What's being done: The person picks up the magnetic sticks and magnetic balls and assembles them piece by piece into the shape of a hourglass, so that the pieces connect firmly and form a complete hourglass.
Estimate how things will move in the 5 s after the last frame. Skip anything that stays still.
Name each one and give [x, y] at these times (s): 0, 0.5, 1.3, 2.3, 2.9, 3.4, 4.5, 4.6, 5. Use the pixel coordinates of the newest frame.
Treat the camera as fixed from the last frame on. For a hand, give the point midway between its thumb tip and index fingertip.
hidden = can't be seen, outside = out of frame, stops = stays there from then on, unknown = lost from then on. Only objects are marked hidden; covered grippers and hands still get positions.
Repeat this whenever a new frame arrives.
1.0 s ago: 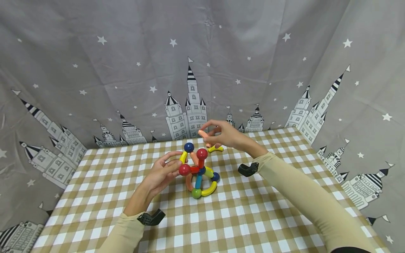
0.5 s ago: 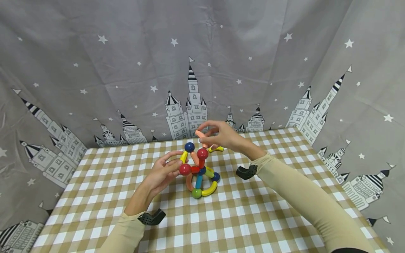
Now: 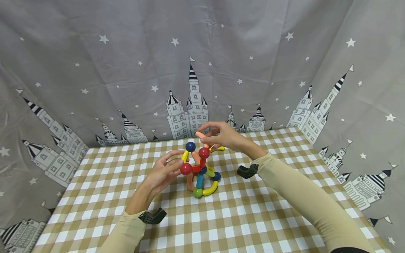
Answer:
right hand: [192, 137] [194, 141] [195, 143] [196, 139] [208, 140] [208, 144] [209, 148] [210, 148] [214, 148]

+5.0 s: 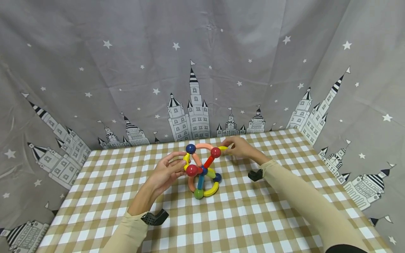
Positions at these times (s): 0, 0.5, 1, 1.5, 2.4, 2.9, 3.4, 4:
yellow curved magnetic stick: [224, 148] [231, 150] [234, 159] [229, 163] [223, 163] [218, 164] [214, 164] [213, 164]
right hand: [215, 149] [220, 149] [222, 157] [219, 159] [214, 160] [210, 161] [208, 160] [207, 160]

